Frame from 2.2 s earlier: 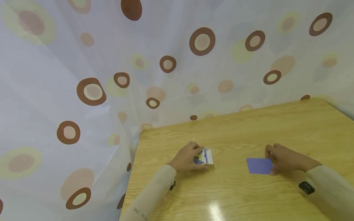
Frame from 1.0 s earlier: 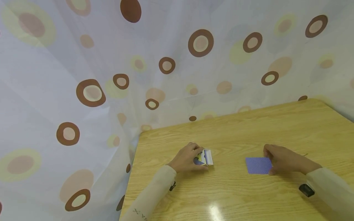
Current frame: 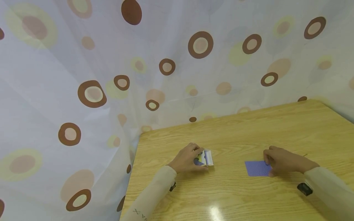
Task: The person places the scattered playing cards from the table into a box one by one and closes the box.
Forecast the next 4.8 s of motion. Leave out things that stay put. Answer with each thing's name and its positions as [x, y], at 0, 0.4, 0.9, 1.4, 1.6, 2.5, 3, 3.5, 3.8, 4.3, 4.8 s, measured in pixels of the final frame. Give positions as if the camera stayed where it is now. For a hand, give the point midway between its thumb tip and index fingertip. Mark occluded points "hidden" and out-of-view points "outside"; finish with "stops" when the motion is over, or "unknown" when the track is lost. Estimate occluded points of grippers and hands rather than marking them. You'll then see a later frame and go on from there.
purple-backed playing card: [259, 168] [259, 169] [261, 166] [261, 167] [259, 163] [257, 163] [252, 159] [246, 157] [241, 156] [232, 156] [225, 156]
right hand: [267, 167] [264, 166] [265, 166] [264, 165] [260, 162] [258, 162] [254, 159] [247, 157] [242, 155] [234, 155] [228, 155]

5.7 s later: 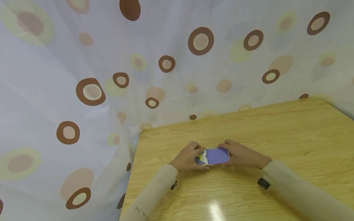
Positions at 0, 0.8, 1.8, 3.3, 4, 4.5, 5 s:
right hand: [222, 155] [215, 155] [211, 154] [210, 153] [213, 151] [214, 154] unknown

